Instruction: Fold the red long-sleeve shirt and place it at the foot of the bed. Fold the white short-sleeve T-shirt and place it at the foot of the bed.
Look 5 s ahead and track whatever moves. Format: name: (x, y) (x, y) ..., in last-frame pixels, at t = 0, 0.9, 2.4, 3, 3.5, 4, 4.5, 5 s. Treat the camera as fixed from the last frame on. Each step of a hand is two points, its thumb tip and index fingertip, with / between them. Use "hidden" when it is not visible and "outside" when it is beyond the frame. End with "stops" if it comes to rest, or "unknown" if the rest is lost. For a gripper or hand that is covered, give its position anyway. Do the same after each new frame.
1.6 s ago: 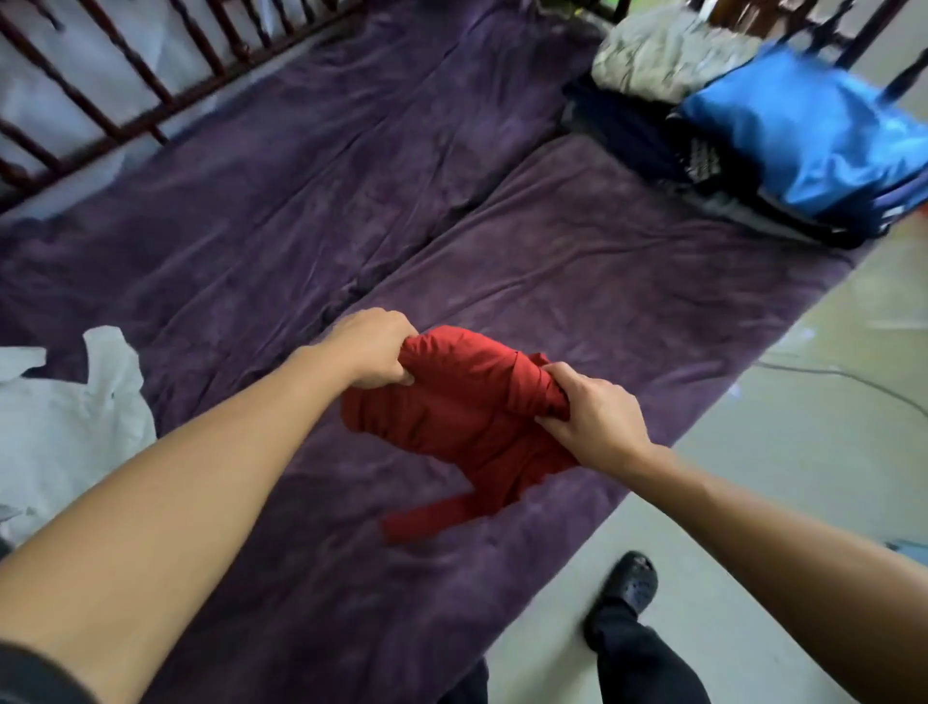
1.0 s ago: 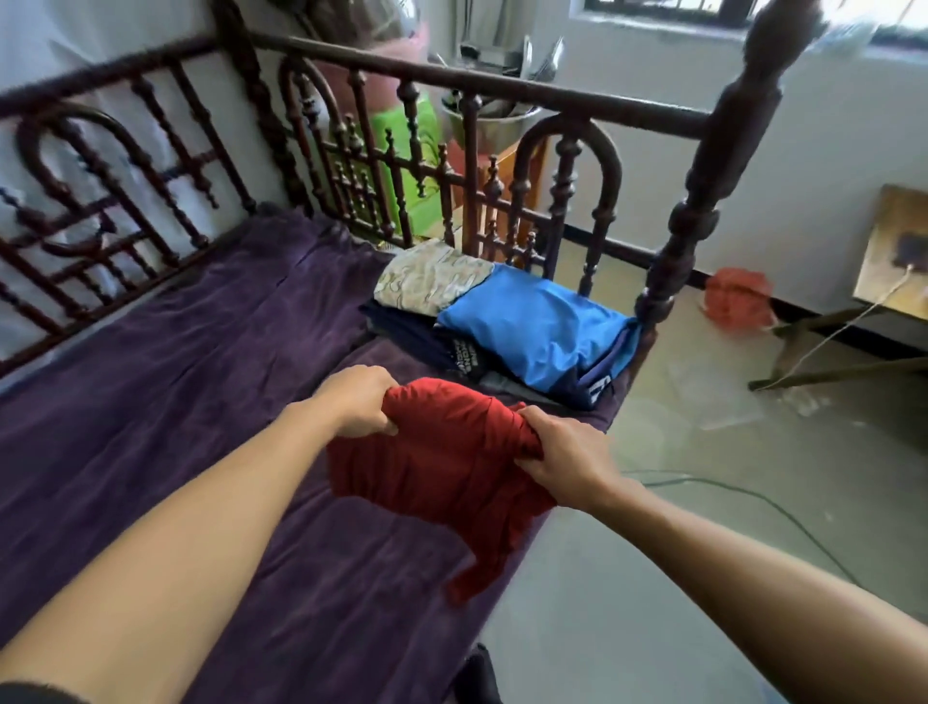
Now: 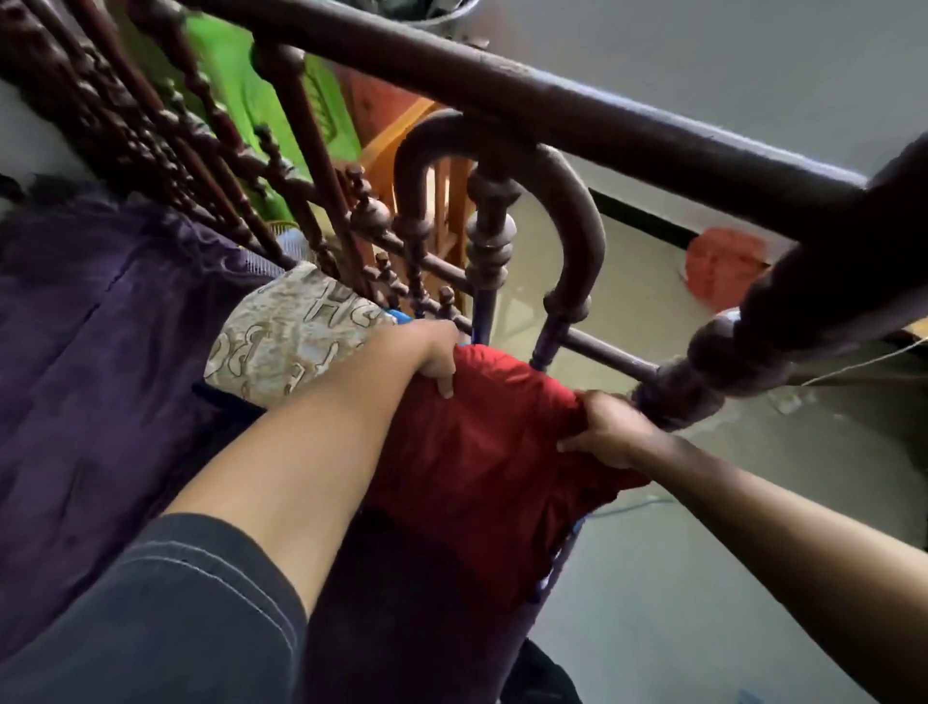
red long-sleeve shirt: (493, 457) (468, 441) stops
left hand: (450, 397)/(443, 357) (417, 427)/(406, 396) unknown
right hand: (554, 448)/(558, 408) (499, 488)/(500, 417) outside outside outside outside unknown

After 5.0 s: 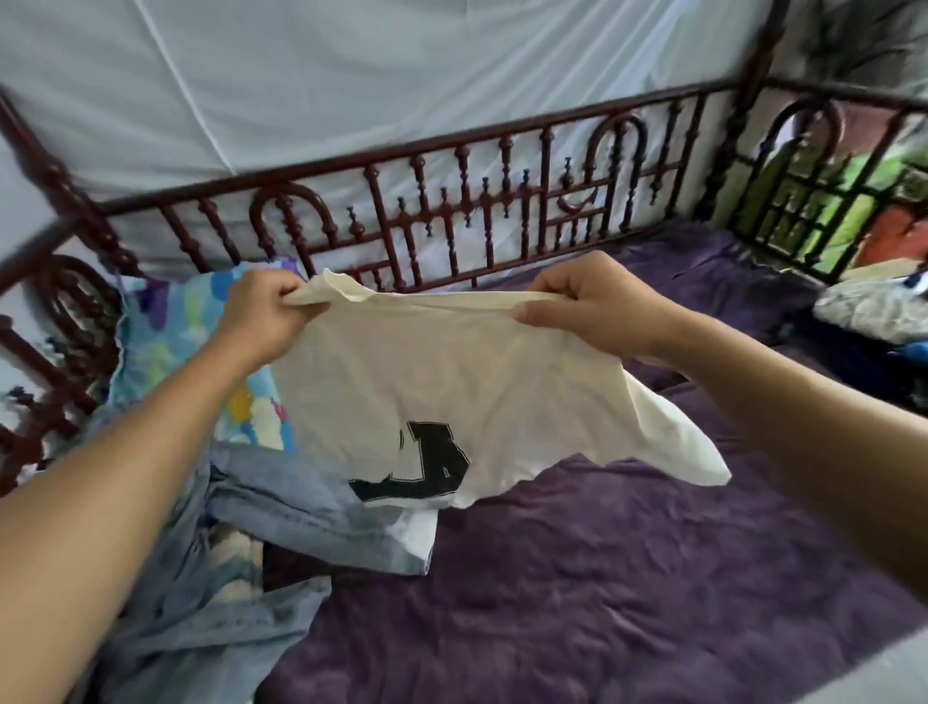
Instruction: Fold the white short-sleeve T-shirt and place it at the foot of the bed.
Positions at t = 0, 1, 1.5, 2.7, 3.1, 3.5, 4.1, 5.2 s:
white printed T-shirt: (457, 399) (752, 462) (746, 493) (688, 469) (679, 480) (705, 500) (732, 460) (663, 439)
left hand: (327, 301)/(300, 318) (725, 345)/(731, 352) (668, 413)/(663, 411) (609, 509)/(597, 497) (659, 630)/(656, 602) (652, 684)/(665, 659) (595, 564)/(597, 555) (621, 519)/(595, 492)
right hand: (510, 308)/(535, 324) (888, 428)/(886, 443) (854, 464)/(847, 456) (770, 460)/(778, 440) (826, 555)/(841, 549) outside/(919, 587) (846, 453)/(843, 453) (756, 410)/(762, 416)

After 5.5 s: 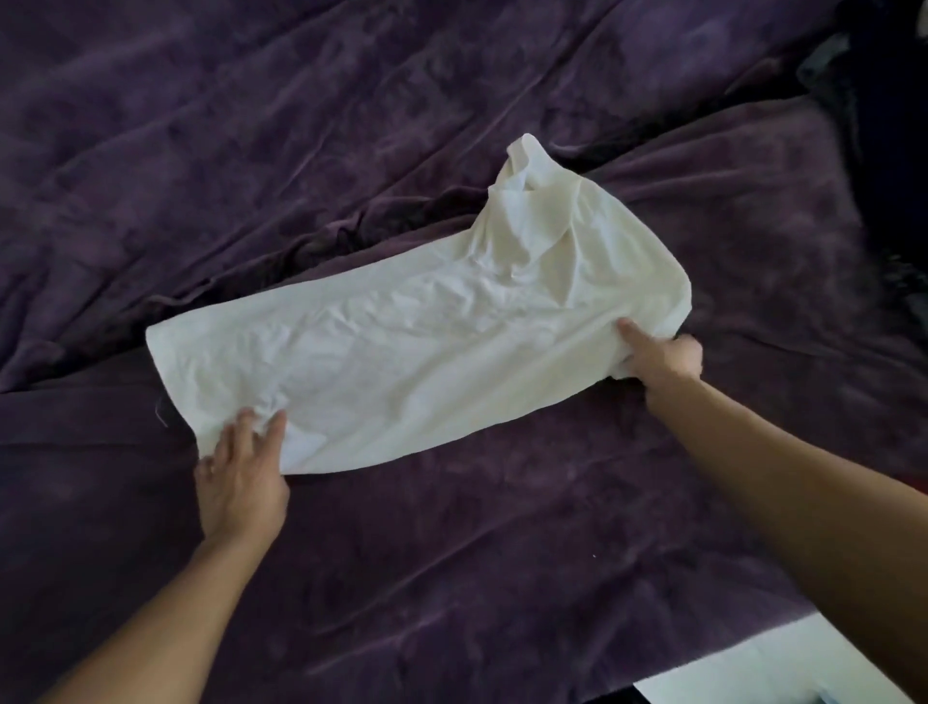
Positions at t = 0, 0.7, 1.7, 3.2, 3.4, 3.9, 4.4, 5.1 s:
white printed T-shirt: (435, 334) (507, 418) (447, 447) (283, 467) (284, 469) (314, 480) (359, 619) outside
left hand: (267, 486)/(276, 425) (436, 466)/(449, 437) (366, 390)/(372, 368) (152, 463)/(144, 421) (251, 383)/(212, 326) (379, 409)/(369, 338) (363, 520)/(377, 505) outside
right hand: (619, 319)/(648, 341) (723, 377)/(757, 415) (493, 474)/(496, 439) (331, 510)/(360, 458) (347, 517)/(385, 466) (372, 514)/(411, 492) (453, 664)/(463, 649) outside

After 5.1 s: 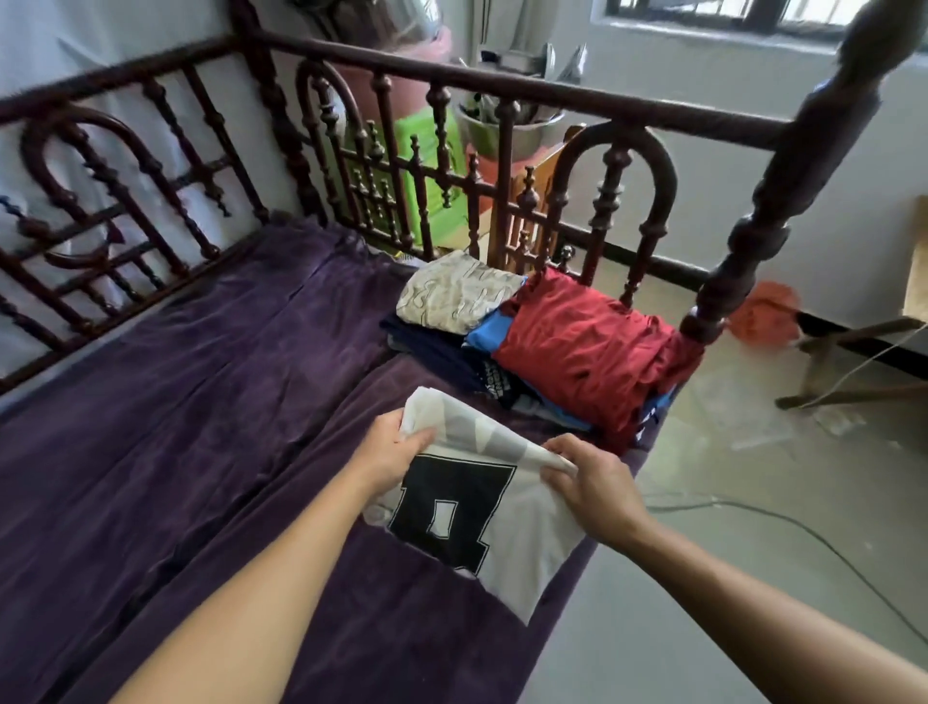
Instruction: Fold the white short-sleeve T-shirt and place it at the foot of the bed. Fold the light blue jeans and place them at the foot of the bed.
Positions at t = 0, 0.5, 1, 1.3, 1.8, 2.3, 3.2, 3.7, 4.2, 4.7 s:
white printed T-shirt: (471, 501) (484, 303) (483, 288) stops
left hand: (432, 434)/(435, 429) (457, 245)/(455, 244) (463, 244)/(454, 243) (473, 287)/(461, 275) (455, 335)/(447, 335) (388, 596)/(381, 593) unknown
right hand: (543, 474)/(541, 456) (544, 272)/(541, 263) (528, 261)/(524, 253) (504, 297)/(501, 277) (519, 317)/(518, 308) (483, 509)/(483, 497) outside outside outside outside

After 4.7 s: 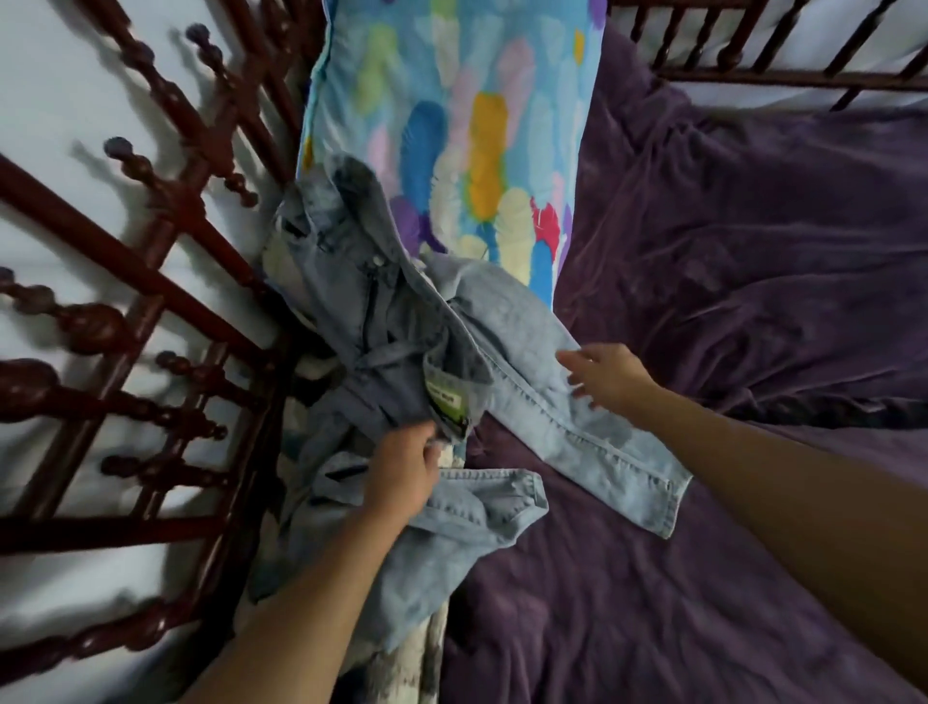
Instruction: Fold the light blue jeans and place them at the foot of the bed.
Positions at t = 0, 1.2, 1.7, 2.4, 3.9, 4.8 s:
light blue jeans: (413, 385) (630, 544) outside outside outside outside
left hand: (434, 442)/(428, 453) (599, 503)/(592, 461) outside outside (822, 530)/(781, 504) outside
right hand: (555, 353)/(563, 367) (855, 663)/(861, 632) outside outside outside outside

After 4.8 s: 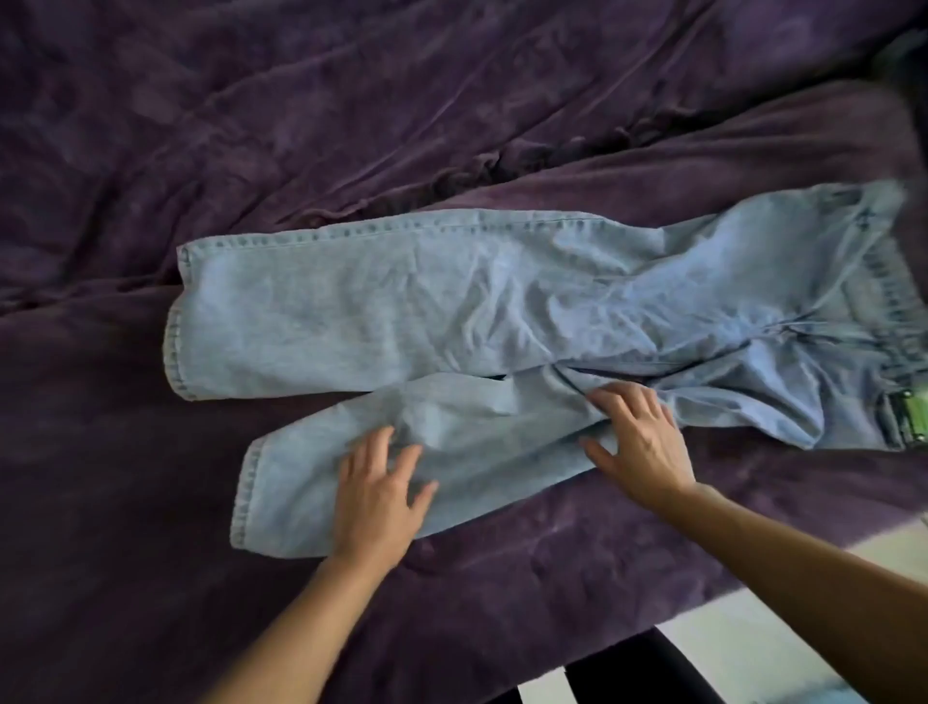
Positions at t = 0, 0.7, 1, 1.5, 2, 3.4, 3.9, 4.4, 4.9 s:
light blue jeans: (566, 356) (661, 395) (627, 356) (565, 379) (559, 387) (670, 359) (605, 323) (551, 338) (517, 307)
left hand: (427, 492)/(412, 457) (464, 634)/(433, 649) (374, 546)/(302, 535) (202, 449)/(159, 426) (228, 590)/(238, 597) (600, 411)/(600, 402) (531, 363)/(515, 341) (315, 411)/(292, 392) (209, 262)/(153, 236)
right hand: (587, 444)/(595, 401) (690, 526)/(692, 533) (569, 463)/(552, 423) (512, 385)/(512, 347) (409, 615)/(384, 585) outside (809, 289)/(807, 275) (503, 305)/(493, 269) (493, 231)/(506, 193)

